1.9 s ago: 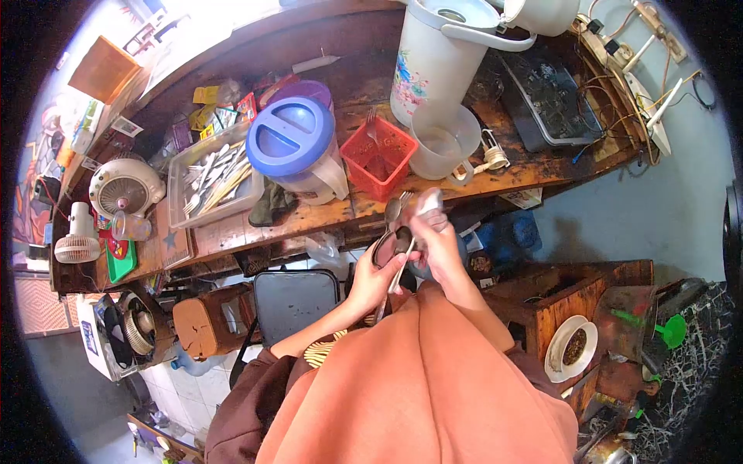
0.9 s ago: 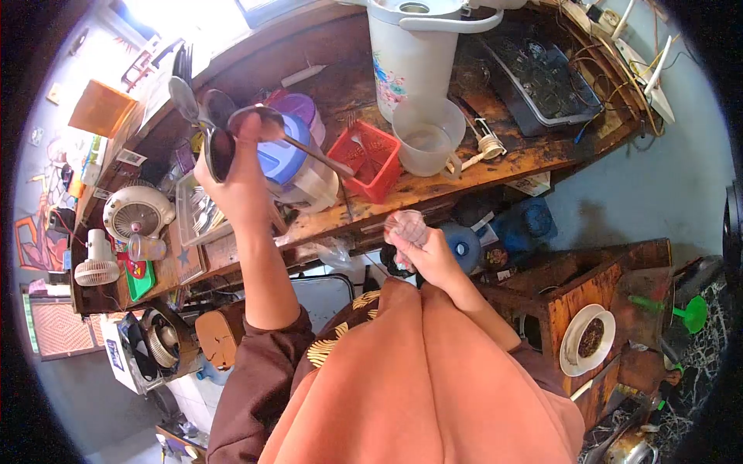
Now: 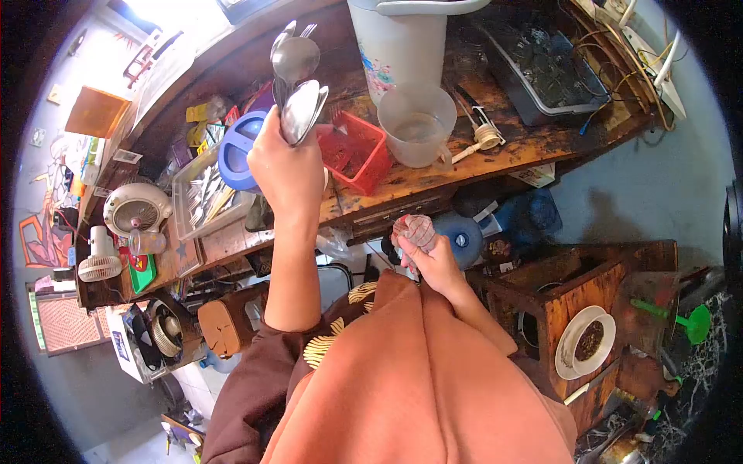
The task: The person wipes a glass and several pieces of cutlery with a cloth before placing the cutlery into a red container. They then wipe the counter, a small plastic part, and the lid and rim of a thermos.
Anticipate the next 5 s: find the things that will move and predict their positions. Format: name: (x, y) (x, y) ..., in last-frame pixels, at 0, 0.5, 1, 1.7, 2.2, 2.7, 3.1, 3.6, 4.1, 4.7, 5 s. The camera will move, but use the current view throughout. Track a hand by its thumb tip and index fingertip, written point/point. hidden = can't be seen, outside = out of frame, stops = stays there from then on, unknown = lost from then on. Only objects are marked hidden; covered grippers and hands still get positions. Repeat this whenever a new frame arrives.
pink striped cloth: (414, 233) (412, 223) (421, 199) (397, 192) (394, 217) (450, 169) (444, 125) (504, 162) (399, 207) (409, 201) (389, 215)
bunch of metal spoons and forks: (298, 99) (350, 116) (343, 220) (350, 240) (357, 223) (386, 230) (356, 233) (343, 232) (364, 232) (380, 234) (367, 231)
small long-handled metal spoon: hidden hidden hidden (395, 191) (406, 184) (446, 187) (432, 139) (424, 134) stops
left hand: (307, 120)/(300, 111) (351, 133)/(341, 131) (358, 210)/(357, 204) (353, 238)/(368, 249) (373, 239)/(374, 221) (393, 243)/(395, 231) (366, 249)/(379, 235) (351, 245)/(362, 242) (383, 250)/(376, 251) (393, 253)/(390, 241) (383, 250)/(378, 248)
right hand: (403, 238)/(400, 245) (402, 230)/(398, 236) (407, 206)/(402, 190) (374, 205)/(384, 179) (374, 219)/(380, 215) (437, 150)/(433, 163) (444, 142)/(451, 141) (500, 122)/(482, 135) (386, 213)/(397, 193) (401, 195)/(398, 195) (384, 203)/(376, 203)

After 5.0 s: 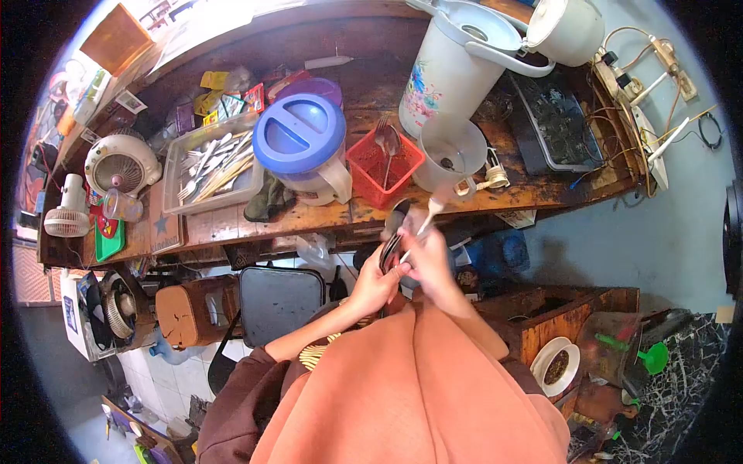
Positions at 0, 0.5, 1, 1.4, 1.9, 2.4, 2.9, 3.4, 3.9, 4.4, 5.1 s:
pink striped cloth: (418, 232) (404, 269) (421, 264) (421, 266) (424, 263) (424, 258) (397, 216) (398, 225) (410, 228) (416, 237) (442, 218)
bunch of metal spoons and forks: (392, 244) (370, 195) (314, 122) (448, 135) (435, 120) (421, 131) (347, 228) (361, 244) (390, 255) (392, 224) (408, 233)
left hand: (406, 264)/(399, 261) (389, 218)/(385, 203) (354, 100)/(335, 95) (431, 132)/(419, 125) (407, 126)/(408, 118) (399, 139)/(397, 129) (352, 237)/(359, 231) (380, 249)/(372, 246) (379, 265)/(380, 252) (401, 227)/(386, 217) (412, 232)/(415, 218)
right hand: (417, 220)/(406, 218) (408, 241)/(399, 259) (411, 256)/(409, 262) (411, 262)/(409, 269) (415, 260)/(411, 264) (413, 248)/(410, 253) (390, 214)/(385, 201) (394, 226)/(396, 209) (417, 223)/(412, 217) (396, 248)/(408, 236) (438, 218)/(432, 210)

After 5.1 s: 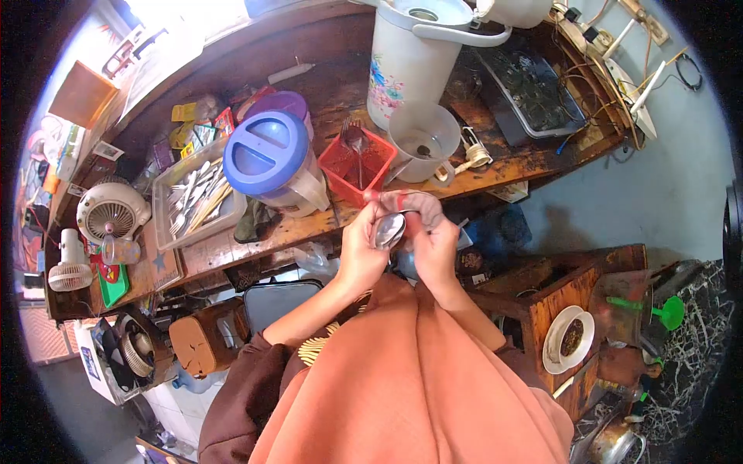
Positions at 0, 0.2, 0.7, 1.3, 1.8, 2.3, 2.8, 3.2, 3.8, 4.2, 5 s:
pink striped cloth: (418, 210) (440, 210) (449, 223) (407, 202) (413, 200) (402, 224) (389, 245) (400, 241) (407, 253) (418, 249) (374, 203)
bunch of metal spoons and forks: (389, 230) (320, 162) (343, 129) (352, 209) (363, 235) (375, 251) (361, 252) (341, 230) (248, 208) (377, 134) (319, 204)
left hand: (393, 228)/(392, 214) (350, 147)/(334, 157) (359, 123)/(344, 130) (369, 216)/(372, 204) (379, 247)/(371, 226) (390, 264)/(386, 255) (377, 259)/(380, 253) (355, 229)/(350, 226) (258, 157)/(252, 161) (370, 128)/(359, 120) (328, 187)/(342, 183)
right hand: (414, 210)/(407, 203) (450, 199)/(439, 196) (461, 209)/(446, 208) (439, 185)/(407, 181) (394, 200)/(396, 193) (397, 210)/(392, 208) (384, 236)/(378, 237) (393, 223)/(392, 227) (394, 259)/(406, 264) (407, 253)/(420, 263) (351, 197)/(371, 187)

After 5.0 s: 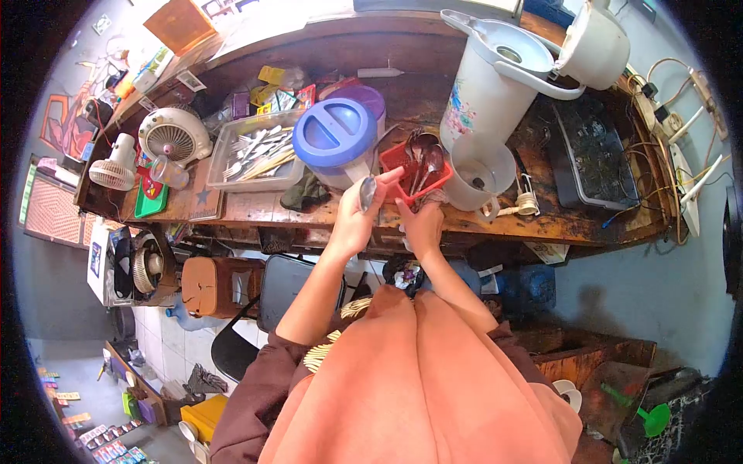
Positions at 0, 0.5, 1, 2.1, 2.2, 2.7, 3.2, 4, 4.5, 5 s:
pink striped cloth: (418, 215) (428, 202) (431, 236) (434, 220) (418, 231) (453, 236) (450, 231) (424, 229) (416, 219) (388, 246)
bunch of metal spoons and forks: (368, 193) (328, 201) (361, 235) (357, 240) (355, 211) (397, 162) (395, 168) (389, 227) (405, 245) (399, 226)
left hand: (381, 180)/(394, 182) (347, 196)/(354, 198) (370, 237)/(388, 234) (373, 244)/(375, 227) (382, 227)/(378, 203) (406, 142)/(407, 130) (403, 177)/(402, 159) (390, 249)/(393, 254) (397, 257)/(395, 268) (389, 261)/(400, 242)
right hand: (399, 202)/(420, 199) (401, 202)/(423, 190) (463, 223)/(444, 211) (417, 227)/(415, 224) (412, 233)/(409, 227) (447, 236)/(449, 230) (449, 228)/(446, 217) (424, 216)/(416, 216) (416, 223)/(419, 209) (399, 243)/(411, 216)

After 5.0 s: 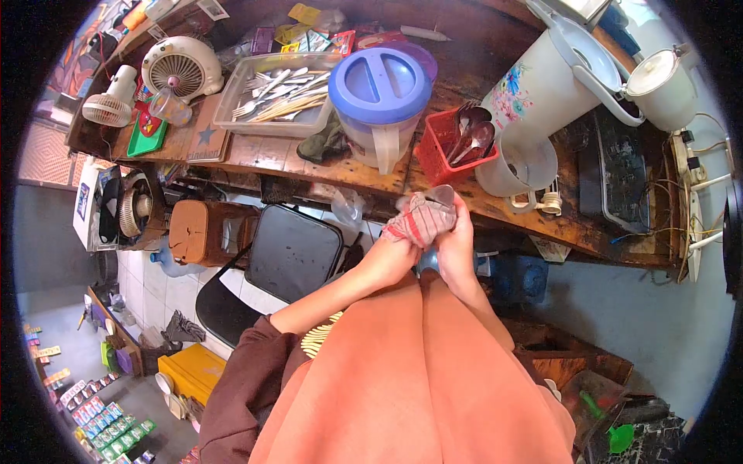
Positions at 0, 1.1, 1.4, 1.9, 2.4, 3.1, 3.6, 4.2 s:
pink striped cloth: (419, 220) (453, 225) (461, 260) (498, 260) (507, 247) (500, 224) (317, 285) (155, 351)
bunch of metal spoons and forks: (437, 202) (473, 189) (434, 207) (485, 137) hidden hidden hidden hidden
red plastic cutlery basket: (457, 144) (457, 144) (457, 144) (457, 144) (454, 128) (462, 104) stops
left hand: (421, 238)/(437, 220) (406, 243)/(398, 235) (450, 205)/(456, 195) (469, 140)/(482, 130) (460, 154)/(431, 118) (453, 235)/(449, 204) (323, 285)/(327, 269) (198, 330)/(195, 319)
right hand: (432, 220)/(450, 193) (443, 215)/(435, 202) (430, 252)/(417, 240) (464, 248)/(457, 232) (466, 243)/(461, 229) (456, 237)/(474, 224) (367, 257)/(366, 251) (214, 326)/(213, 318)

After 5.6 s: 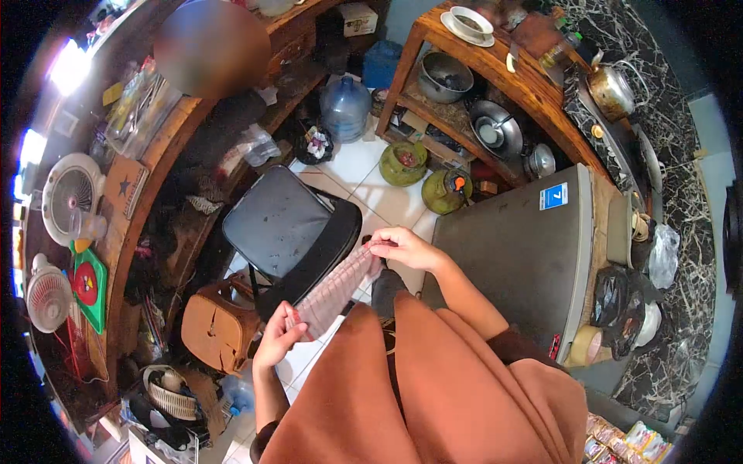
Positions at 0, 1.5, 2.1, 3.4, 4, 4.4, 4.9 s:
pink striped cloth: (337, 290) (300, 297) (285, 301) stops
red plastic cutlery basket: (227, 13) (227, 13) (227, 13) (235, 13) (249, 25) (250, 24) (239, 24)
translucent measuring jug: outside outside outside outside outside (208, 10) outside
left hand: (304, 324)/(292, 322) (280, 332)/(279, 313) (334, 173)/(320, 156) (238, 8)/(234, 7) (256, 19)/(250, 16) (257, 19)/(250, 17) (245, 21)/(236, 16)
right hand: (371, 252)/(368, 251) (330, 263)/(349, 264) (385, 117)/(382, 109) outside outside (212, 5)/(221, 5) outside

